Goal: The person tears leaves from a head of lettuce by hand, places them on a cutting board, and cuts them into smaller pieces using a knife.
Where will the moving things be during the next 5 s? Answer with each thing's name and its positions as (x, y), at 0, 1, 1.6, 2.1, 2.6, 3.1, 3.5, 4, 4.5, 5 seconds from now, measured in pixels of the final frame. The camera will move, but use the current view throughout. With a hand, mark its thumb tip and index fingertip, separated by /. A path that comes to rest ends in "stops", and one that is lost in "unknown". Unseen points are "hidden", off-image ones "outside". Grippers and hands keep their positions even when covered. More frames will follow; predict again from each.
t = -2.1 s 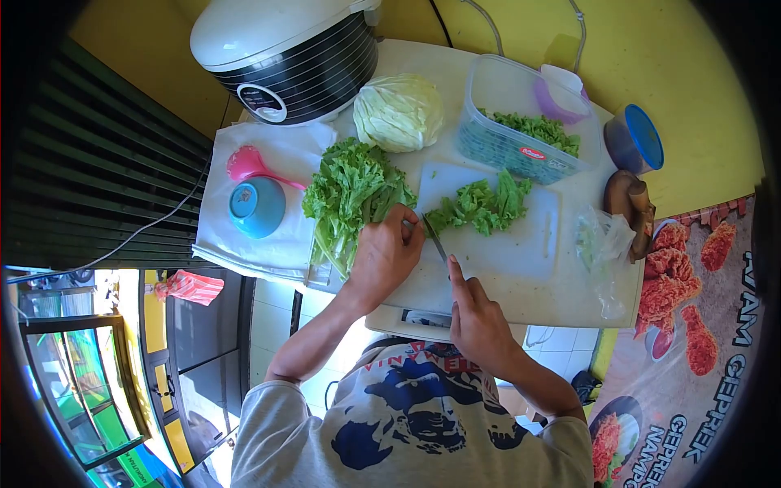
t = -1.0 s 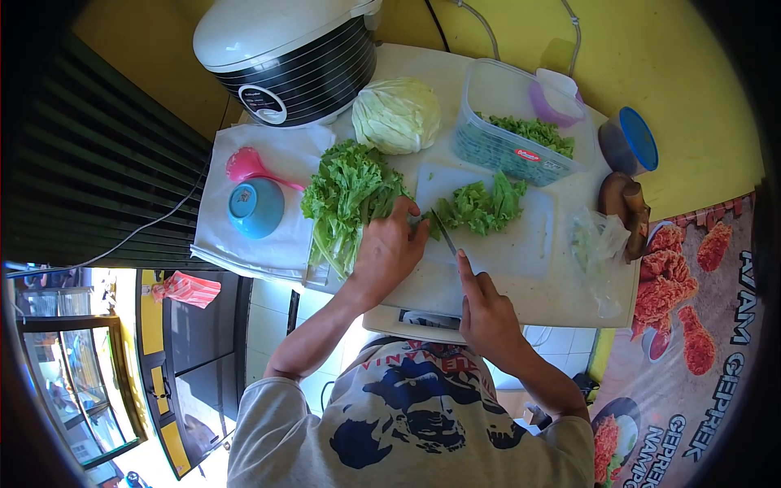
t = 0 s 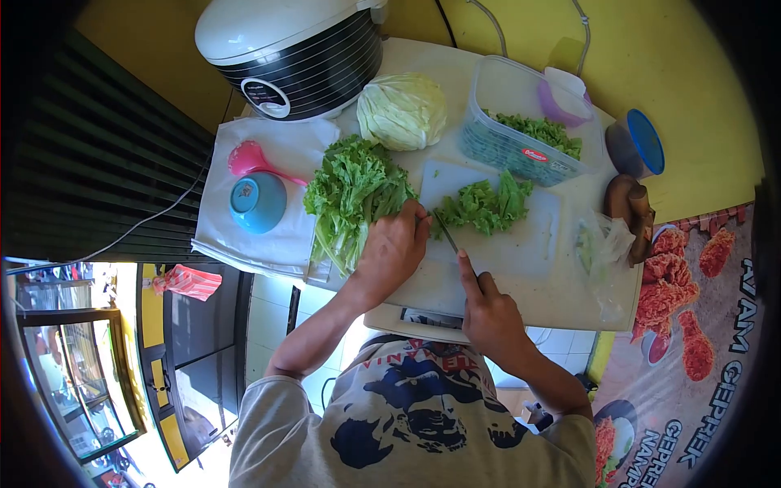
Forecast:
small knife with black handle: (455, 249) (496, 243) (425, 203) (468, 195) (447, 203) (447, 264) (436, 250) (452, 263) (468, 251) (472, 251)
small green lettuce leaf piece: (434, 224) (450, 228) (415, 213) (447, 220) (430, 223) (427, 227) (423, 220) (429, 224) (442, 219) (439, 219)
left hand: (426, 221)/(419, 216) (440, 225)/(436, 216) (402, 214)/(408, 195) (430, 217)/(433, 209) (419, 243)/(418, 220) (414, 252)/(416, 230) (410, 249)/(415, 229) (404, 224)/(404, 203) (421, 216)/(421, 205) (434, 229)/(435, 209)
right hand: (470, 305)/(463, 253) (494, 277)/(501, 245) (428, 234)/(442, 237) (443, 234)/(450, 206) (453, 237)/(458, 194) (465, 314)/(457, 268) (457, 310)/(448, 254) (481, 311)/(466, 269) (487, 292)/(477, 252) (490, 291)/(483, 250)

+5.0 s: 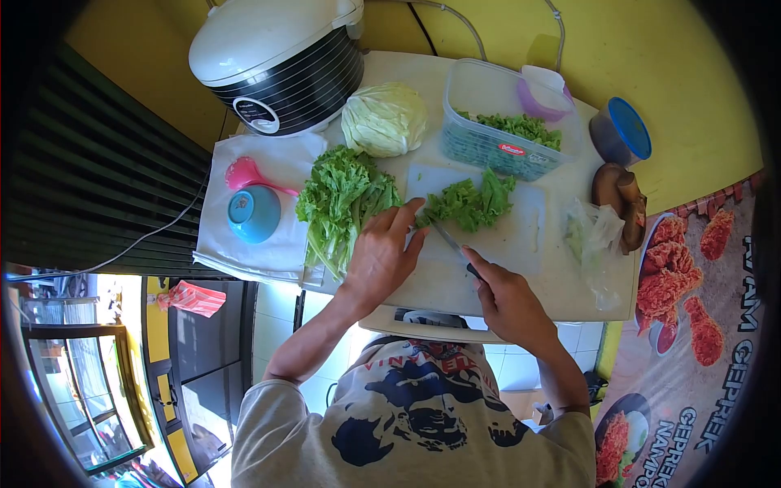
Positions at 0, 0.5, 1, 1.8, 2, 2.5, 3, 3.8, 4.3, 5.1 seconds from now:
small knife with black handle: (458, 246) (467, 246) (476, 244) (472, 244) (473, 244) (467, 243) (491, 214) (487, 199) (495, 200) (502, 198)
small green lettuce leaf piece: (423, 218) (423, 222) (432, 217) (433, 219) (432, 214) (429, 223) (442, 214) hidden hidden hidden
left hand: (419, 229)/(419, 209) (428, 230)/(423, 199) (441, 221)/(437, 195) (419, 218)/(422, 206) (420, 220)/(420, 203) (427, 214)/(422, 209) (435, 210)/(431, 209) (416, 231)/(424, 213) (458, 168)/(465, 156) (451, 227)/(445, 214)
right hand: (479, 285)/(467, 245) (488, 283)/(477, 243) (493, 274)/(482, 236) (489, 271)/(473, 232) (489, 271)/(475, 231) (488, 276)/(473, 239) (491, 247)/(494, 223) (481, 224)/(480, 217) (484, 225)/(484, 220) (489, 222)/(487, 217)

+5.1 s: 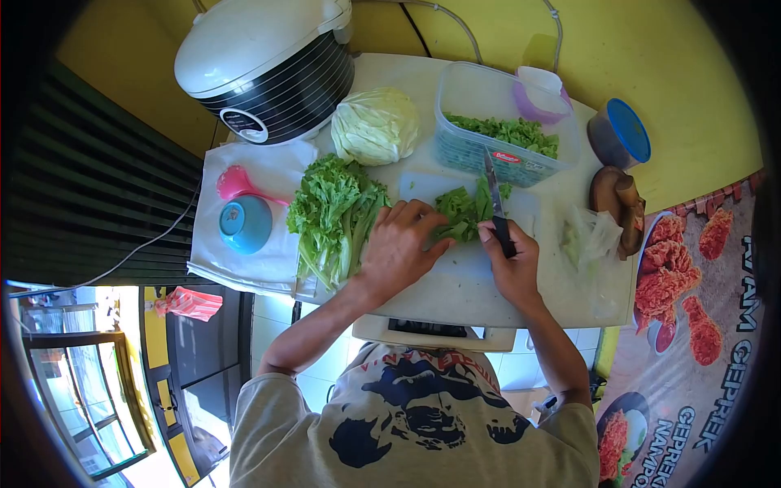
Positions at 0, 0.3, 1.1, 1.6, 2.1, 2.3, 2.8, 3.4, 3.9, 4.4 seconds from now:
small knife with black handle: (497, 207) (496, 227) (457, 212) (449, 249) (444, 249) (438, 249) (429, 236) (450, 247) (443, 247) (442, 251)
green lettuce leaf piece: (449, 227) (459, 246) (414, 227) (416, 223) (413, 225) (416, 222) (416, 220) (412, 228) stops
left hand: (443, 238)/(437, 225) (446, 248)/(449, 243) (418, 229)/(410, 214) (404, 219)/(407, 211) (408, 229)/(406, 218) (408, 232)/(407, 221) (409, 231)/(407, 219) (405, 225)/(397, 205) (402, 232)/(397, 219) (398, 230)/(398, 222)
right hand: (483, 232)/(481, 227) (474, 234)/(471, 217) (458, 243)/(458, 209) (465, 298)/(458, 248) (462, 297)/(454, 250) (458, 297)/(448, 250) (451, 292)/(438, 236) (469, 300)/(460, 249) (469, 290)/(452, 247) (466, 294)/(451, 251)

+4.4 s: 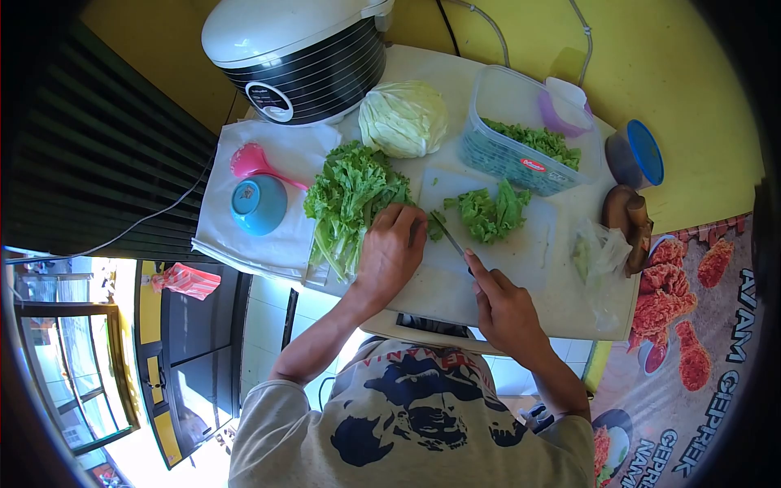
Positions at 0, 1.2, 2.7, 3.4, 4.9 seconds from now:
small knife with black handle: (460, 250) (467, 245) (492, 240) (511, 242) (528, 205)
green lettuce leaf piece: (434, 226) (434, 210) (469, 201) hidden hidden
left hand: (418, 225)/(419, 217) (418, 217)/(418, 210) (456, 202)/(469, 193) (501, 132)/(516, 113) (480, 228)/(482, 224)
right hand: (479, 296)/(470, 252) (485, 291)/(476, 249) (496, 270)/(499, 234) (505, 271)/(516, 239) (486, 242)/(514, 193)

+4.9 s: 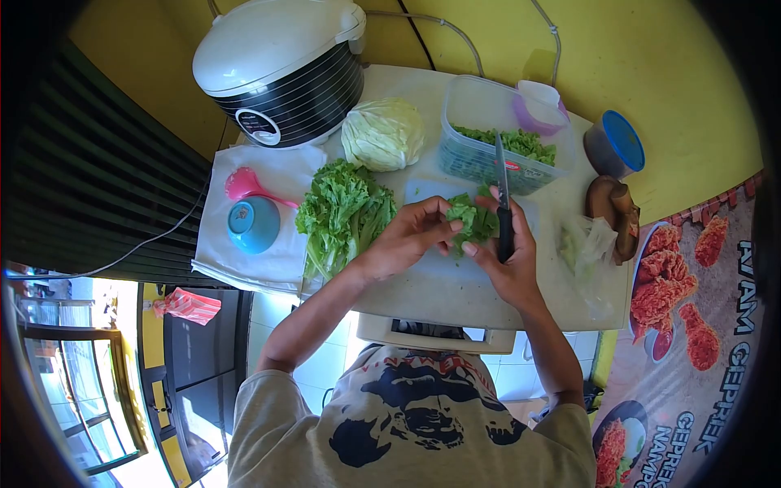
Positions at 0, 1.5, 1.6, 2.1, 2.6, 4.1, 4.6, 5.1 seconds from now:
small knife with black handle: (504, 203) (473, 223) (473, 219) (477, 227) (467, 262) (456, 243) (458, 251) (447, 245)
green lettuce leaf piece: (465, 221) (451, 234) (447, 230) (447, 230) (444, 234) (440, 222) (433, 226) (432, 225)
left hand: (459, 228)/(462, 225) (431, 242)/(438, 219) (429, 238)/(436, 218) (426, 244)/(438, 233) (426, 235)/(429, 222) (429, 227)/(428, 220) (424, 232)/(426, 220) (423, 232)/(424, 220)
right hand: (468, 241)/(490, 193) (454, 250)/(457, 201) (457, 245)/(460, 199) (481, 257)/(481, 223) (478, 304)/(475, 263) (470, 289)/(465, 247) (469, 296)/(467, 253) (462, 291)/(454, 246)

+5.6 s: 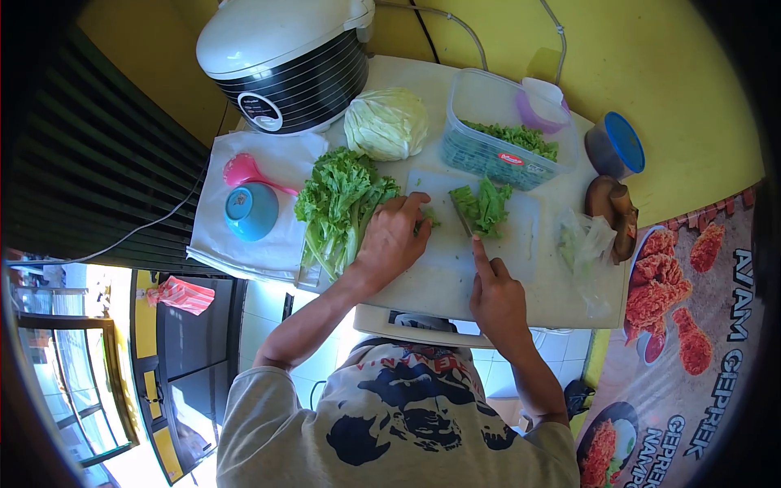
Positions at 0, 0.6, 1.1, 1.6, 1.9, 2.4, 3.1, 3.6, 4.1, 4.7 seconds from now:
small knife with black handle: (470, 233) (470, 241) (455, 245) (450, 237) (457, 243) (454, 252) (459, 253) (456, 249) stops
left hand: (425, 222)/(425, 200) (432, 214)/(440, 169) (418, 227)/(419, 217) (418, 224)/(419, 213) (416, 228)/(420, 215) (416, 220)/(415, 197) (424, 230)/(435, 208) (420, 239)/(423, 222) (423, 223)/(425, 212) (422, 224)/(426, 210)
right hand: (478, 281)/(476, 238) (479, 284)/(475, 244) (469, 285)/(462, 245) (467, 278)/(457, 238) (471, 281)/(467, 242) (468, 291)/(463, 253) (470, 294)/(470, 256) (469, 291)/(466, 253) (466, 284)/(464, 243) (466, 284)/(464, 242)

